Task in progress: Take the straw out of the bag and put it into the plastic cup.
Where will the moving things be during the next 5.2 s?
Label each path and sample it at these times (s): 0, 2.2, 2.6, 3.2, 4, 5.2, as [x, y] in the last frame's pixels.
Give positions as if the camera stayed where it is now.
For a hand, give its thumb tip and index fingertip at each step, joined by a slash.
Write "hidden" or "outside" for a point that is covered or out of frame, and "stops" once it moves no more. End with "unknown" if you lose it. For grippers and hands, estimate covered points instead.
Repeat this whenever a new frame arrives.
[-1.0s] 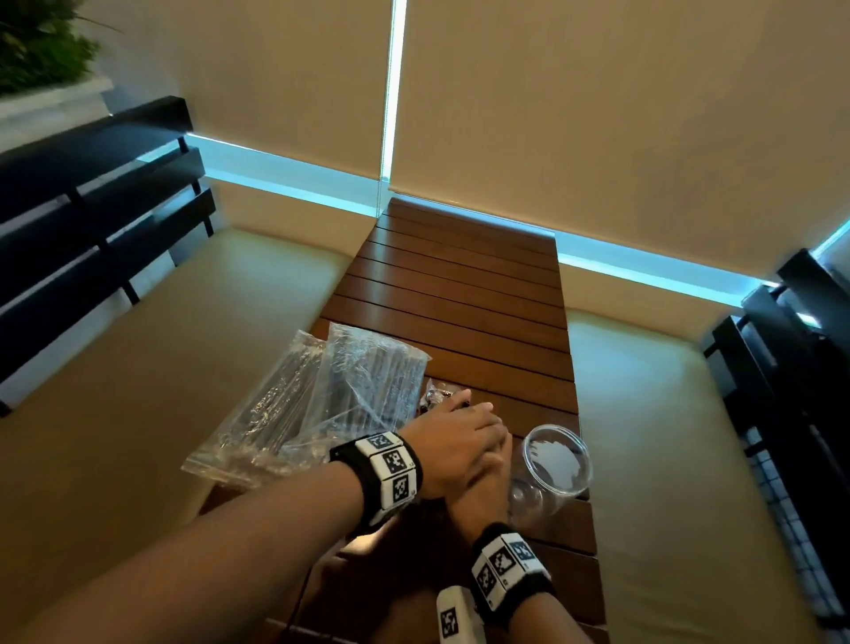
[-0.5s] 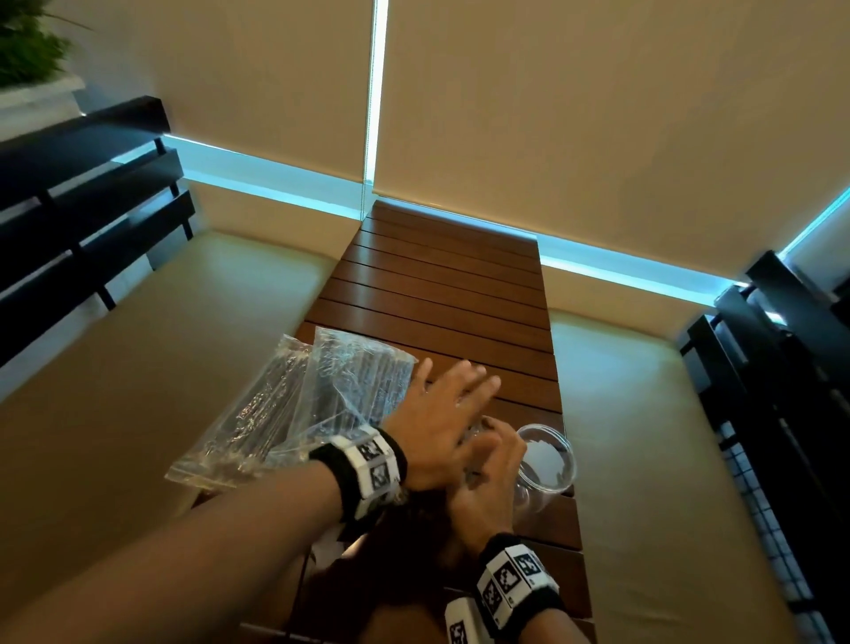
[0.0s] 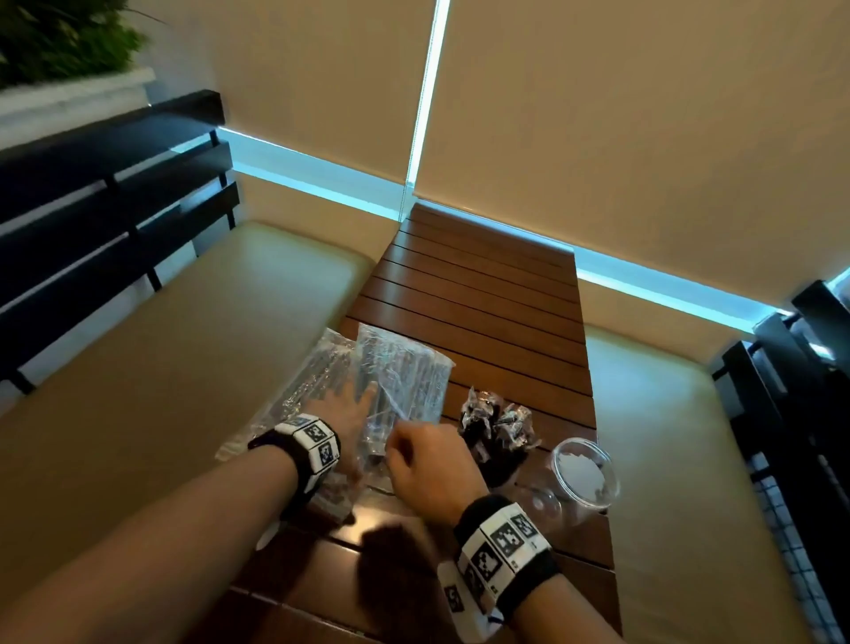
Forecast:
open clear plastic bag: [398, 392] [391, 385] [393, 387] [397, 378] [439, 400] [439, 400]
bunch of wrapped black straws: hidden hidden hidden [395, 404] [493, 360] [492, 409]
left hand: [363, 477]/[372, 386] [365, 423]/[382, 418] [363, 429]/[383, 422] [379, 381]/[389, 380] [454, 387]/[481, 335] [511, 363]/[503, 373]

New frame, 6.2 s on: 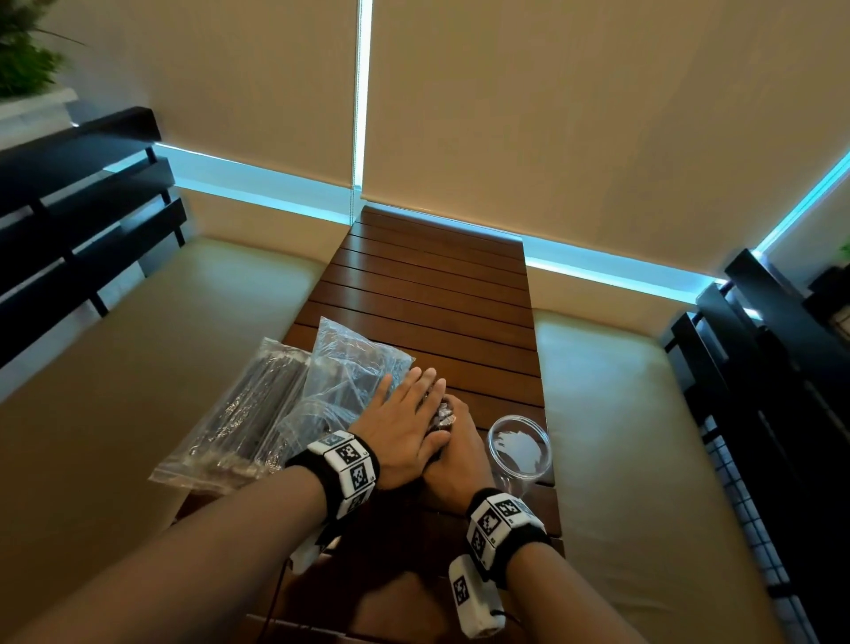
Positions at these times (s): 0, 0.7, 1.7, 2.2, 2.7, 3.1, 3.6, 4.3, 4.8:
open clear plastic bag: [343, 385] [346, 400] [300, 385] [300, 377] [321, 349] [313, 363] [319, 364] stops
bunch of wrapped black straws: hidden hidden hidden hidden [321, 383] [348, 372] [351, 277] [385, 297] [359, 317]
left hand: [448, 429]/[442, 378] [312, 440]/[336, 367] [290, 441]/[293, 433] [279, 412]/[282, 409] [292, 353]/[294, 352] [297, 356]/[292, 364] [394, 289]/[389, 296] [400, 315]/[396, 318] [398, 321]/[375, 328]
right hand: [409, 447]/[433, 394] [382, 409]/[390, 411] [313, 452]/[321, 449] [304, 430]/[296, 426] [298, 405]/[320, 413] [354, 425]/[367, 422] [345, 336]/[350, 312] [399, 225]/[379, 244] [398, 413]/[467, 344]

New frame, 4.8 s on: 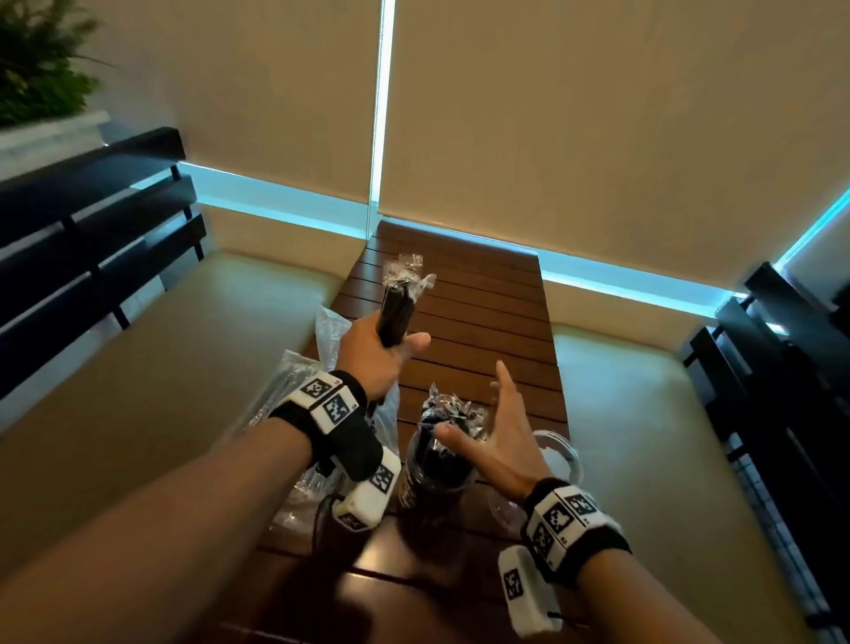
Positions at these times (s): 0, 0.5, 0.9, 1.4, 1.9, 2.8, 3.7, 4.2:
bunch of wrapped black straws: [392, 329] [433, 362] [405, 364] [418, 363] [424, 373] [447, 397] [431, 400] [429, 415]
left hand: [431, 333]/[408, 340] [469, 361]/[445, 372] [440, 349]/[421, 360] [450, 353]/[435, 367] [455, 360]/[439, 375] [468, 400]/[466, 339] [438, 366]/[423, 369] [436, 447]/[407, 413]
right hand: [434, 427]/[498, 357] [410, 454]/[463, 420] [428, 454]/[462, 435] [420, 462]/[460, 426] [424, 458]/[457, 426] stops

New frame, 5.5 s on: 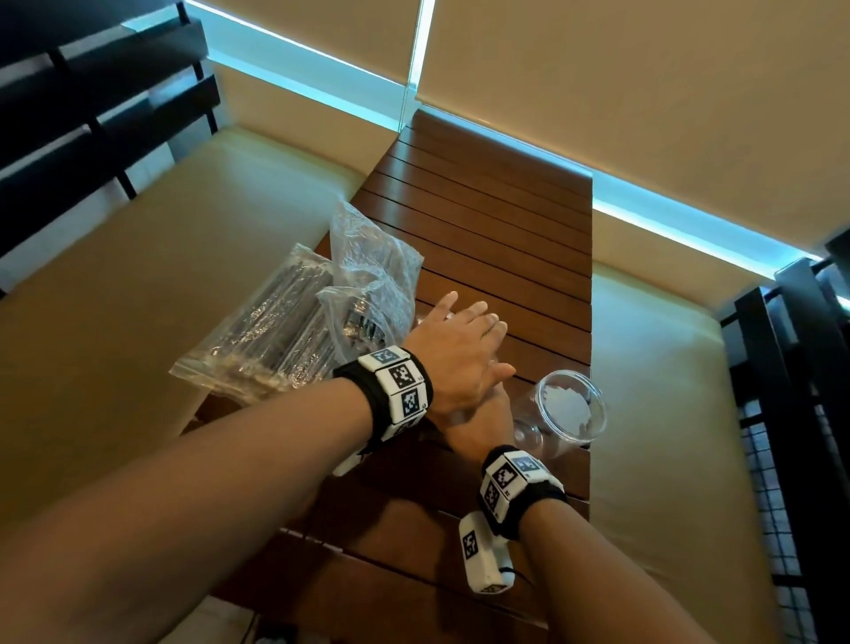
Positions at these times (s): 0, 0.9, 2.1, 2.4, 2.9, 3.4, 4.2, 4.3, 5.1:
open clear plastic bag: [372, 285] [355, 265] [332, 269] [342, 276] [368, 296] [334, 291] stops
bunch of wrapped black straws: hidden hidden [367, 293] [362, 286] [459, 245] [414, 174] [399, 249] [408, 258] [384, 257]
left hand: [510, 364]/[501, 322] [341, 276]/[344, 276] [328, 269]/[344, 254] [336, 260]/[345, 255] [367, 273]/[365, 247] [475, 156]/[451, 179] [459, 233]/[423, 254] [468, 237]/[428, 262] [430, 231]/[409, 247]
right hand: [427, 386]/[442, 361] [355, 338]/[355, 342] [356, 310]/[368, 314] [357, 312]/[371, 317] [482, 310]/[494, 294] [382, 294]/[409, 254] [429, 372]/[527, 311] [415, 400]/[480, 342] [426, 361]/[476, 350]

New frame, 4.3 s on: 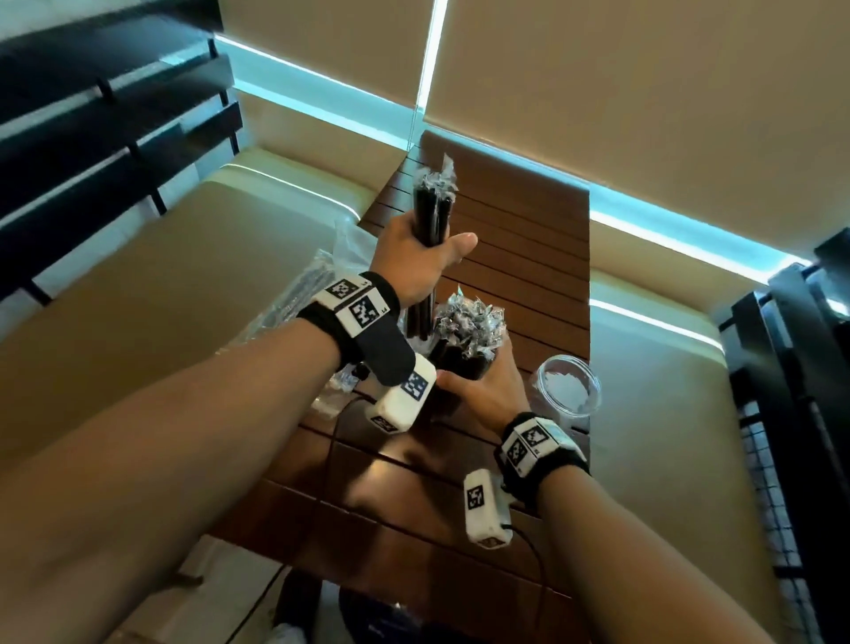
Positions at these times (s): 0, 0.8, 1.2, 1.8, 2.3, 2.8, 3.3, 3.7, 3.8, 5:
bunch of wrapped black straws: [428, 250] [408, 250] [405, 244] [425, 252] [427, 265] [463, 283] [470, 277] hidden hidden hidden
left hand: [477, 231]/[444, 254] [445, 229]/[428, 241] [441, 220]/[422, 228] [456, 225]/[441, 237] [459, 237]/[445, 252] [498, 271]/[476, 280] [515, 281]/[493, 212] [498, 283]/[482, 293] [489, 299]/[480, 292] [518, 328]/[503, 298]
right hand: [432, 374]/[487, 328] [440, 344]/[484, 335] [447, 342]/[482, 331] [433, 353]/[481, 338] [429, 351]/[481, 328] [432, 347]/[481, 327] [434, 351]/[482, 330] [431, 350]/[481, 328] [433, 351]/[482, 327] [446, 356]/[465, 333]

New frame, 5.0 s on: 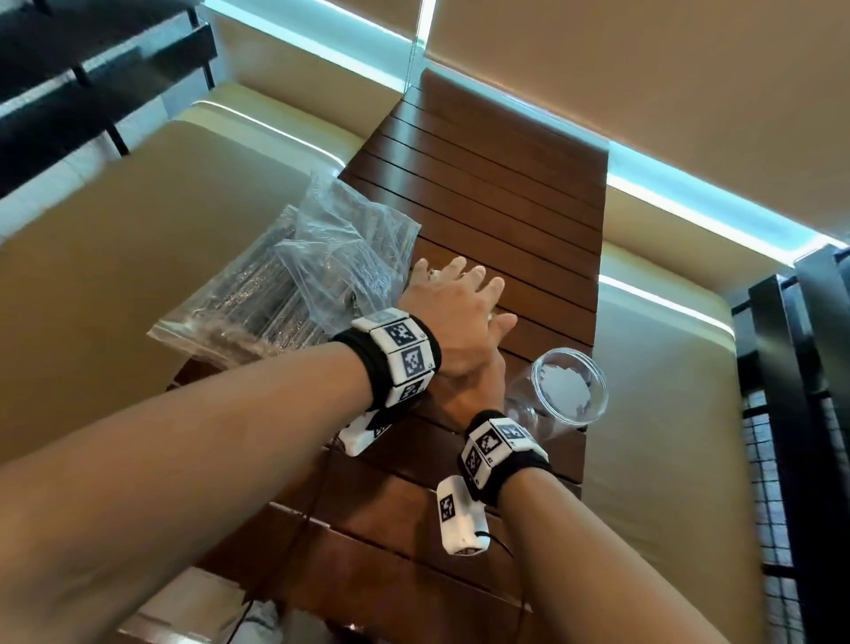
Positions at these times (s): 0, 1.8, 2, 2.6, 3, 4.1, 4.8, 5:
open clear plastic bag: [348, 255] [305, 227] [309, 227] [327, 272] [345, 271] [323, 314] stops
bunch of wrapped black straws: hidden hidden hidden hidden hidden [396, 147] [432, 59] [447, 86]
left hand: [511, 317]/[497, 277] [302, 218]/[321, 220] [305, 215]/[318, 218] [292, 331]/[292, 316] [332, 314]/[326, 331] [371, 171]/[368, 113] [496, 12]/[481, 67] [479, 11]/[480, 98]
right hand: [421, 346]/[447, 317] [328, 297]/[318, 313] [344, 291]/[348, 300] [318, 327]/[330, 318] [344, 296]/[350, 305] [391, 233]/[414, 230] [417, 181]/[428, 190] [427, 191]/[428, 209]

